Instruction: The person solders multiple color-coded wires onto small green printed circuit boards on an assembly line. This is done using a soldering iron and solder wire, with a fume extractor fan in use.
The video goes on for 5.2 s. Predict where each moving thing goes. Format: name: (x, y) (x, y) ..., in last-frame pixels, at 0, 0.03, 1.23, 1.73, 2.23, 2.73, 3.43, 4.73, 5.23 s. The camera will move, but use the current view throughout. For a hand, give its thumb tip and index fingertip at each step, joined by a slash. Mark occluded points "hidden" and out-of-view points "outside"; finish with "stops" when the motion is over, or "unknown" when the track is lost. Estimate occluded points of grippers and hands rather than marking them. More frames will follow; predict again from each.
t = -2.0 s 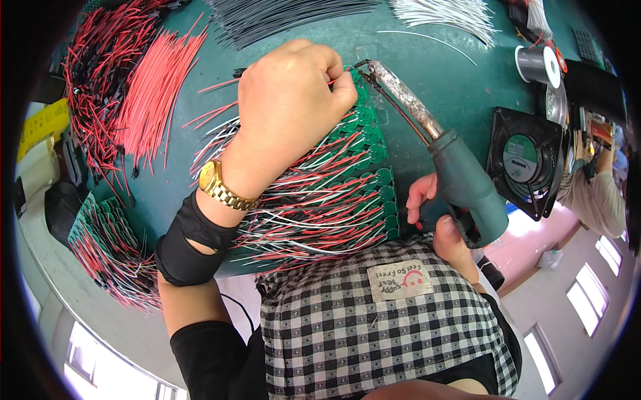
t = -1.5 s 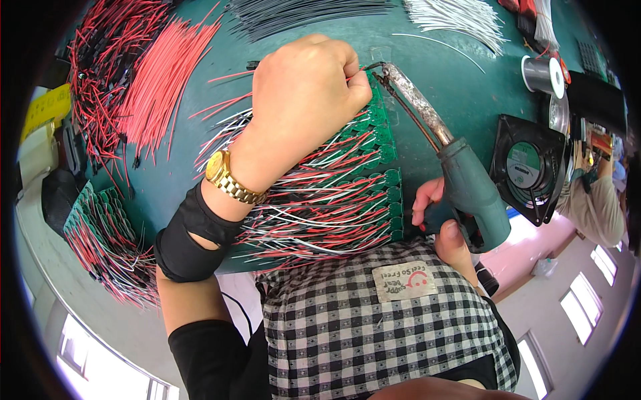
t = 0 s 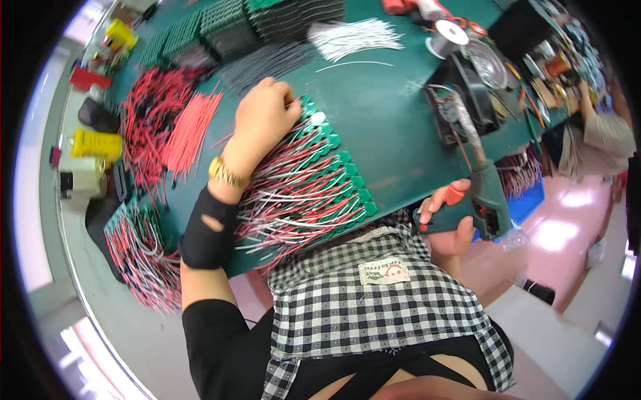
green soldering gun: (483, 182) (482, 179) (182, 62) (194, 71) (206, 68) (226, 75) (222, 77) (434, 147) (424, 137)
red and black connector wire: (294, 100) (279, 111) stops
left hand: (297, 105)/(287, 103) (296, 105)/(285, 101) (231, 98)/(229, 54) (225, 117)/(240, 78) (191, 94)/(243, 80) (204, 91)/(233, 97) (243, 119)/(272, 80) unknown
right hand: (472, 222)/(453, 181) (473, 222)/(453, 181) (554, 332)/(551, 336) (506, 103)/(527, 108) (515, 104)/(528, 106) (480, 200)/(480, 199) (363, 253)/(309, 223) (403, 204)/(405, 151) (413, 186)/(400, 150)

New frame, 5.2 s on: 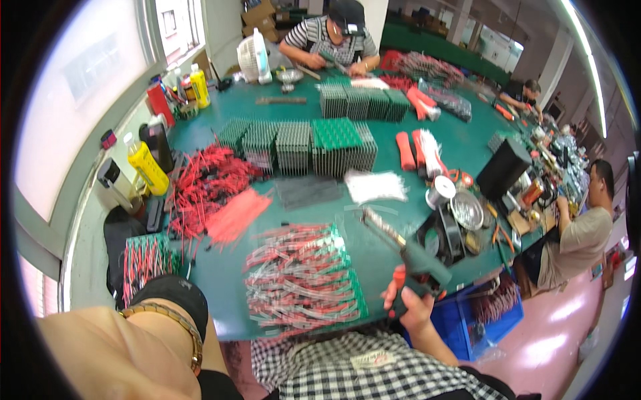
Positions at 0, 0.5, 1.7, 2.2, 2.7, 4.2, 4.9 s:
green soldering gun: (418, 260) (404, 240) (391, 230) (398, 229) (395, 228) stops
red and black connector wire: hidden hidden hidden hidden (312, 193) (355, 255) (330, 235)
right hand: (405, 292)/(399, 268) (395, 269)/(386, 253) (386, 255)/(376, 242) (390, 256)/(378, 241) (376, 255)/(374, 238) (362, 258)/(374, 236) (366, 258)/(372, 238)

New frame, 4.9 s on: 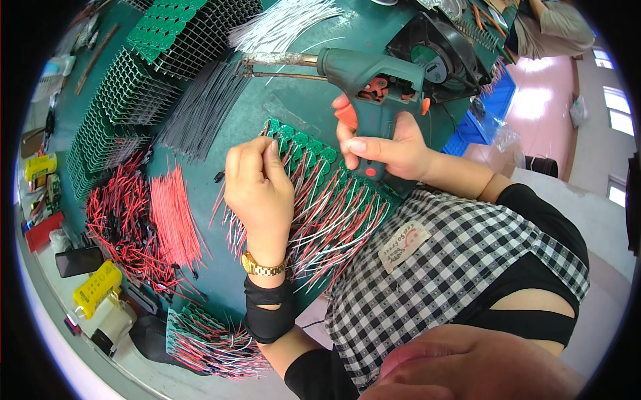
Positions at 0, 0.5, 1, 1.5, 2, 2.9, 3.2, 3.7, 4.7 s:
green soldering gun: (356, 72) (387, 118) (381, 145) (381, 147) (386, 144) (386, 140) (385, 139) (386, 140) (395, 94)
red and black connector wire: (273, 143) (267, 145) (269, 147) (269, 147) (269, 146) (272, 146) (273, 147) (272, 147) (260, 170)
left hand: (273, 150)/(272, 144) (274, 136)/(270, 137) (271, 137)/(268, 139) (272, 137)/(268, 139) stops
right hand: (353, 148)/(335, 107) (389, 169)/(373, 146) (388, 183)/(392, 175) (387, 183)/(390, 176) (389, 184)/(390, 178) (390, 180)/(388, 169) (389, 181)/(388, 171) (390, 181)/(387, 175) (405, 137)/(382, 120)

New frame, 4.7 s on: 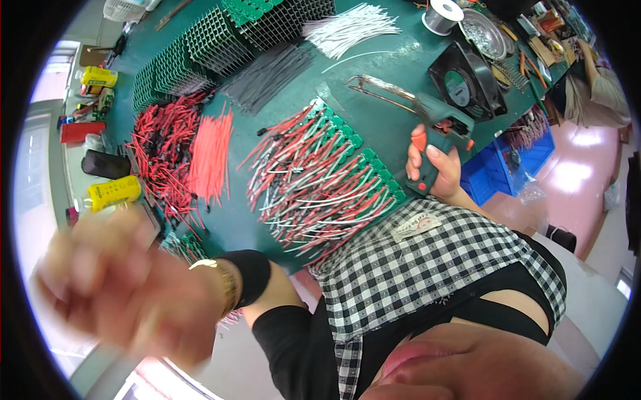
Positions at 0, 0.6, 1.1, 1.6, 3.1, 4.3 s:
green soldering gun: (431, 110) (436, 122) (449, 116) (450, 110) (451, 129) (446, 147)
right hand: (430, 148)/(415, 130) (429, 153)/(420, 135) (444, 151)/(433, 133) (448, 148)/(435, 130) (447, 171)/(436, 152) (436, 186)/(430, 167)

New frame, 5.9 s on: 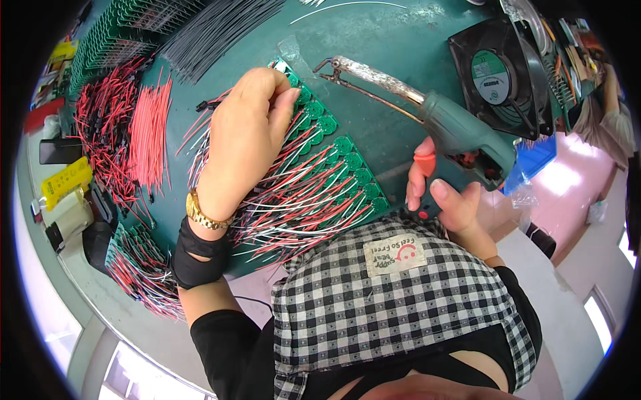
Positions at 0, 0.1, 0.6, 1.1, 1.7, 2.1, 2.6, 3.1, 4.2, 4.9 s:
green soldering gun: (449, 122) (437, 122) (425, 126) (443, 120) (422, 114) (435, 111) (416, 110) (436, 111) (443, 106) (444, 114)
left hand: (292, 98)/(282, 92) (290, 97)/(284, 93) (287, 93)/(284, 95) (289, 93)/(285, 93) (286, 90)/(282, 89) (287, 89)/(281, 90) (285, 90)/(280, 90) (284, 93)/(280, 93) (76, 118)/(73, 114) (49, 115)/(52, 103)
right hand: (432, 185)/(420, 146) (420, 181)/(410, 149) (411, 182)/(406, 165) (429, 177)/(417, 148) (414, 170)/(408, 164) (422, 166)/(411, 143) (411, 168)/(400, 145) (424, 168)/(410, 139) (430, 166)/(413, 130) (427, 173)/(413, 133)

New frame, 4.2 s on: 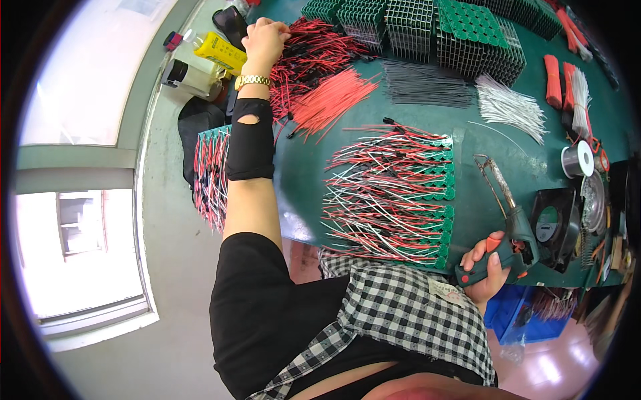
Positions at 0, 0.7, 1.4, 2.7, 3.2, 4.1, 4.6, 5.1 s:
green soldering gun: (518, 225) (516, 229) (506, 249) (475, 268) (487, 265) (487, 258) (483, 262) (499, 260)
red and black connector wire: hidden (310, 4) (427, 170) (428, 172) stops
left hand: (285, 36)/(285, 31) (308, 12)/(314, 10) (438, 173)/(436, 168) (438, 173)/(430, 172) (436, 171)/(432, 169) (438, 174)/(433, 172) stops
right hand: (496, 254)/(495, 232) (493, 256)/(495, 233) (475, 273)/(481, 252) (445, 292)/(454, 270) (460, 287)/(471, 255) (454, 284)/(464, 259) (457, 280)/(458, 272) (471, 282)/(477, 259)

